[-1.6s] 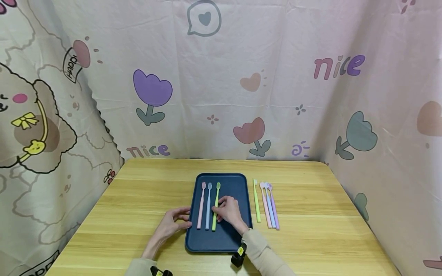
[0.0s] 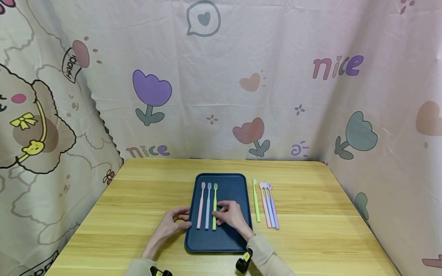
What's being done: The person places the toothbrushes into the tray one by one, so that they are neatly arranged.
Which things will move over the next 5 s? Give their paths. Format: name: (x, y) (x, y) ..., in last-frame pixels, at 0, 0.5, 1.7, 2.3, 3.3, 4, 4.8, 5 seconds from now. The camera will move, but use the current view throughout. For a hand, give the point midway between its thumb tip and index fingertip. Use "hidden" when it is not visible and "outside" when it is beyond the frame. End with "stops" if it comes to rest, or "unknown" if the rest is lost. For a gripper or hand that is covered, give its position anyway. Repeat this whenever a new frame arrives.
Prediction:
right hand: (210, 210) (209, 210) (209, 210) (250, 200) (272, 205) stops

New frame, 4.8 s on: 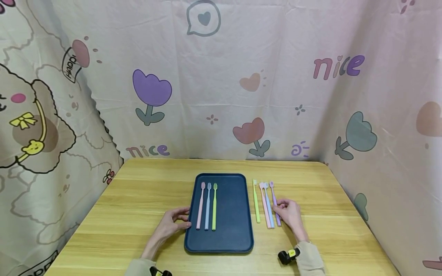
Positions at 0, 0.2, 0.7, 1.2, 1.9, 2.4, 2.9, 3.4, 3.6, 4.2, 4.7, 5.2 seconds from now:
purple toothbrush: (276, 204) (276, 204) (276, 204) (277, 203) (274, 202) (264, 200) (248, 202) (237, 203) (235, 203) (226, 205) (223, 206) (222, 207)
right hand: (272, 208) (273, 208) (273, 208) (274, 208) (270, 207) (258, 206) (242, 208) (231, 208) (228, 208) (219, 211) (216, 213) (215, 213)

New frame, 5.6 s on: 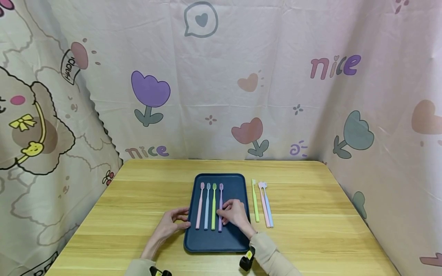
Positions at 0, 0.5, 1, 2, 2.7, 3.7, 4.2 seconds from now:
right hand: (215, 213) (215, 211) (215, 211) (214, 211) (214, 211) (265, 201) (267, 203)

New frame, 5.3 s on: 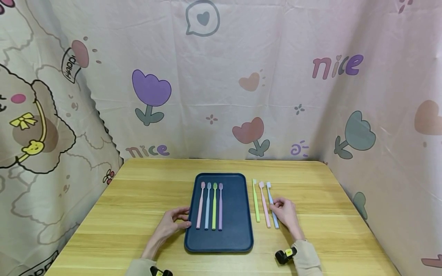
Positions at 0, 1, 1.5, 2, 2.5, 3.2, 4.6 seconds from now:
light blue toothbrush: (272, 205) (272, 205) (264, 203) (249, 205) (237, 206) (229, 206) (227, 207)
right hand: (269, 207) (268, 206) (258, 208) (244, 210) (231, 211) (223, 209) (222, 209)

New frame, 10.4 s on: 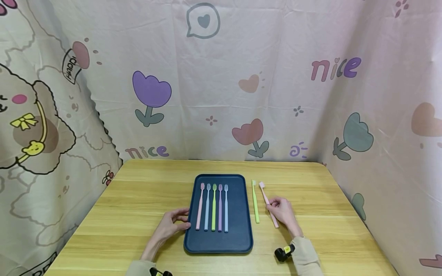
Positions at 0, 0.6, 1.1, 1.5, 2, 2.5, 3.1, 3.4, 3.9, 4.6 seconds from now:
pink toothbrush: (269, 205) (270, 204) (266, 202) (258, 204) (247, 205) (239, 206) (235, 207) stops
right hand: (265, 207) (265, 207) (262, 206) (254, 207) (242, 209) (234, 210) (229, 211) stops

